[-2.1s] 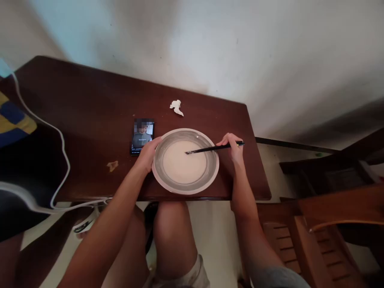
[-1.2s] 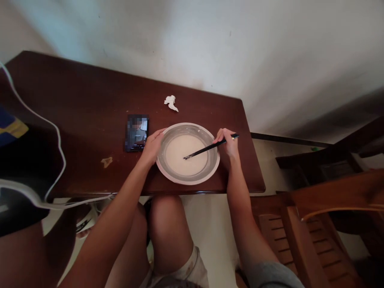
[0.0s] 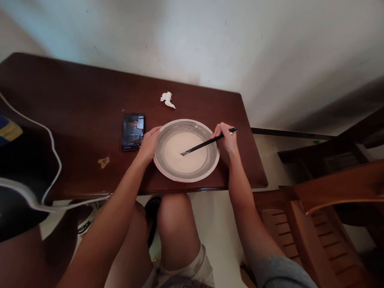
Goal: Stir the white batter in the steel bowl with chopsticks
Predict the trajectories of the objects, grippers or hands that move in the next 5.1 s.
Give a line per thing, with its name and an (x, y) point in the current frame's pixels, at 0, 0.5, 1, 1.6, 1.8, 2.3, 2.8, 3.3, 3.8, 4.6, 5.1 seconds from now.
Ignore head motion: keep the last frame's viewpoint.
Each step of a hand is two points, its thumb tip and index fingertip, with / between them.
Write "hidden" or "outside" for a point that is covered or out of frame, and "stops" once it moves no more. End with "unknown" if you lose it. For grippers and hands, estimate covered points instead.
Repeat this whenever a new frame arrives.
right hand: (222, 121)/(218, 137) (216, 124)/(214, 135) (223, 120)/(218, 134) (222, 121)/(218, 137) (223, 120)/(219, 134) (226, 119)/(220, 135) (222, 121)/(218, 137) (215, 125)/(213, 137) (218, 122)/(215, 135) (214, 125)/(213, 137) (220, 121)/(217, 134)

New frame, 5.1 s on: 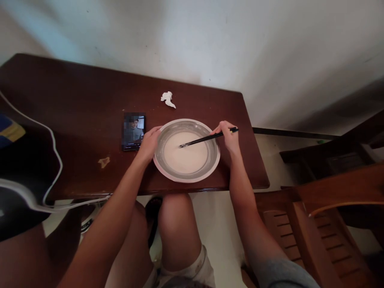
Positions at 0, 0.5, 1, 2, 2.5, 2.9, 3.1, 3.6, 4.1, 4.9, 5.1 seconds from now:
right hand: (221, 120)/(218, 134) (231, 117)/(225, 133) (230, 118)/(224, 134) (217, 123)/(216, 135) (221, 120)/(218, 132) (219, 121)/(216, 132) (227, 118)/(221, 131) (220, 121)/(216, 132) (218, 122)/(214, 131) (218, 122)/(215, 133) (230, 117)/(224, 129)

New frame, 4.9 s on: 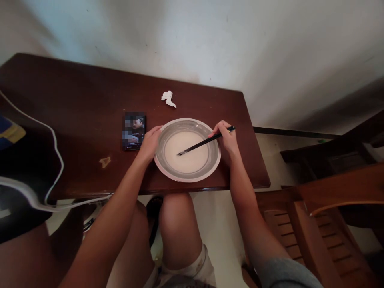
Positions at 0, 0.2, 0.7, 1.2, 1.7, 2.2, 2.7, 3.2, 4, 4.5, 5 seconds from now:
black chopsticks: (206, 141) (216, 137) (215, 140) (208, 142) (206, 141) (211, 137) (216, 138) (211, 141) (215, 140) (206, 141) (206, 139)
right hand: (220, 121)/(216, 132) (231, 117)/(225, 129) (230, 117)/(223, 130) (221, 121)/(217, 132) (219, 121)/(215, 132) (226, 118)/(220, 128) (231, 117)/(224, 130) (224, 119)/(219, 132) (227, 117)/(221, 130) (220, 120)/(216, 132) (220, 120)/(215, 131)

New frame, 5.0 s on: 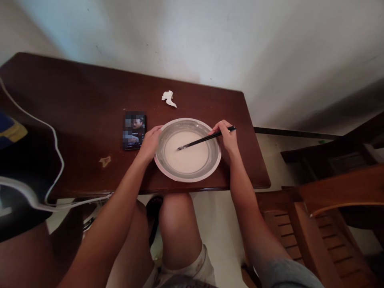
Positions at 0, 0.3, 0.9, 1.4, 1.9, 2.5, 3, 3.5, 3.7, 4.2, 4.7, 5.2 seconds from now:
black chopsticks: (206, 138) (208, 142) (211, 136) (216, 137) (213, 142) (207, 138) (212, 136) (215, 139) (206, 141) (213, 135) (216, 138) (213, 140)
right hand: (220, 120)/(216, 131) (222, 120)/(217, 132) (226, 117)/(220, 129) (231, 117)/(224, 130) (226, 119)/(220, 132) (221, 120)/(216, 130) (227, 117)/(221, 128) (230, 117)/(223, 130) (219, 121)/(215, 132) (229, 117)/(223, 130) (231, 117)/(223, 129) (226, 118)/(220, 131)

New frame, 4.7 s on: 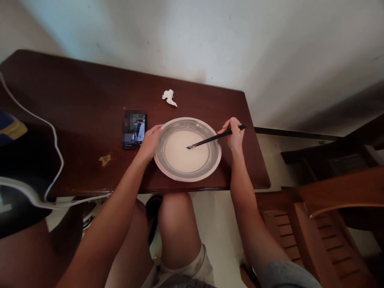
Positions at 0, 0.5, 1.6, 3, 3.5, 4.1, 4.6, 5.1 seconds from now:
black chopsticks: (216, 138) (213, 140) (212, 136) (213, 139) (205, 142) (212, 136) (216, 138) (215, 140)
right hand: (232, 116)/(223, 129) (227, 118)/(221, 131) (227, 118)/(221, 128) (226, 118)/(220, 129) (218, 122)/(214, 132) (226, 119)/(220, 129) stops

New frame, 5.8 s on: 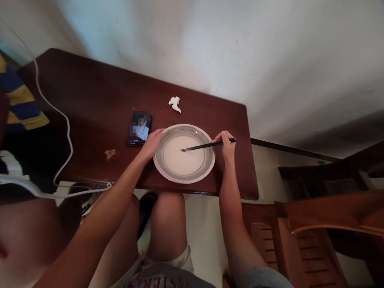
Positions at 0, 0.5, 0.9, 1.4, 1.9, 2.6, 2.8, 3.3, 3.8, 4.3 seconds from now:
black chopsticks: (209, 145) (210, 148) (210, 147) (208, 150) (201, 149) (208, 150) (205, 146) (210, 145) (211, 149) (205, 150)
right hand: (221, 131)/(216, 140) (222, 132)/(217, 142) (223, 132)/(217, 142) (219, 133)/(214, 143) (214, 134)/(210, 143) (221, 132)/(215, 143) (217, 133)/(212, 142) (223, 131)/(216, 140) (222, 132)/(216, 142) (217, 134)/(212, 143)

